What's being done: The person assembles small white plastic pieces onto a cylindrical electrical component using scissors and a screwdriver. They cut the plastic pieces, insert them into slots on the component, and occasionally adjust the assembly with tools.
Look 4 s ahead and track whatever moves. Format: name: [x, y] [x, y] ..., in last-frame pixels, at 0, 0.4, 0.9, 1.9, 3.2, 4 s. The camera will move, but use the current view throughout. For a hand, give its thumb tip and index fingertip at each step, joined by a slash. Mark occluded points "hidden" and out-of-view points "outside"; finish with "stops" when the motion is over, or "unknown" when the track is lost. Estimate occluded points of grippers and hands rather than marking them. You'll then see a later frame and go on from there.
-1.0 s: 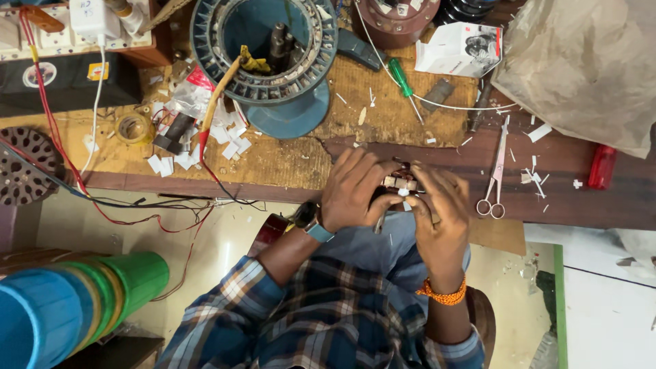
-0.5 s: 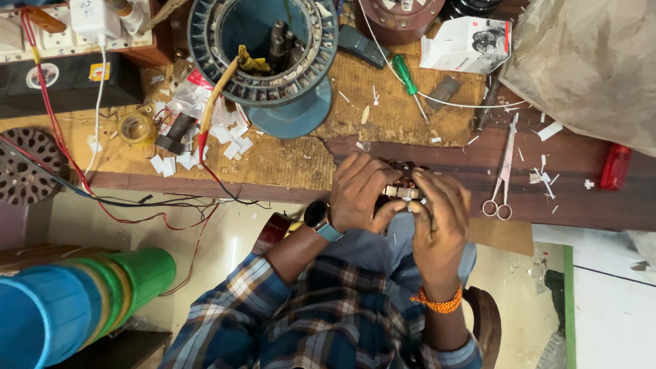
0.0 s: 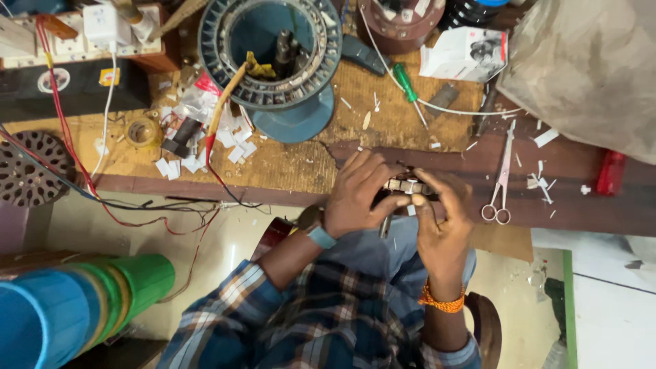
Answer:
copper-wound stator with shaft: [405, 184] [411, 160] [406, 123] [398, 116] stops
translucent beige plastic bag: [588, 74] [588, 74] [588, 74] [588, 74] [628, 56] [641, 64]
left hand: [405, 200]/[400, 166] [400, 172]/[407, 145] [396, 142]/[417, 109] [328, 203]/[333, 196] [392, 240]/[400, 235] [572, 101]/[591, 87]
right hand: [413, 194]/[422, 172] [499, 202]/[499, 189] [562, 209]/[559, 200] [559, 210]/[560, 206] [573, 131]/[599, 106] [629, 239]/[625, 235]

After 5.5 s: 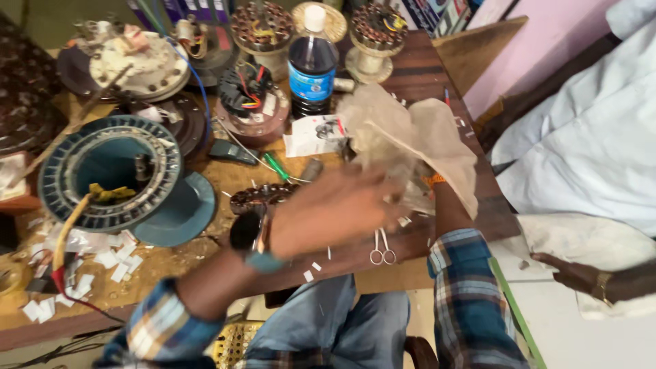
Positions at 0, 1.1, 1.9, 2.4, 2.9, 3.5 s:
translucent beige plastic bag: [412, 144] [397, 154] [397, 162] [212, 248] stops
bunch of small white plastic pieces: hidden hidden hidden [420, 233] [212, 241] [213, 242]
left hand: [377, 220]/[402, 209] [317, 361]/[314, 343] [291, 323]/[286, 306] [219, 274]/[218, 268] [171, 302]/[171, 297] [244, 290]/[244, 273]
right hand: [411, 129]/[413, 123] [416, 128]/[420, 117] [436, 129]/[443, 115] [399, 241]/[400, 221] [216, 232]/[210, 211] [278, 270]/[271, 263]

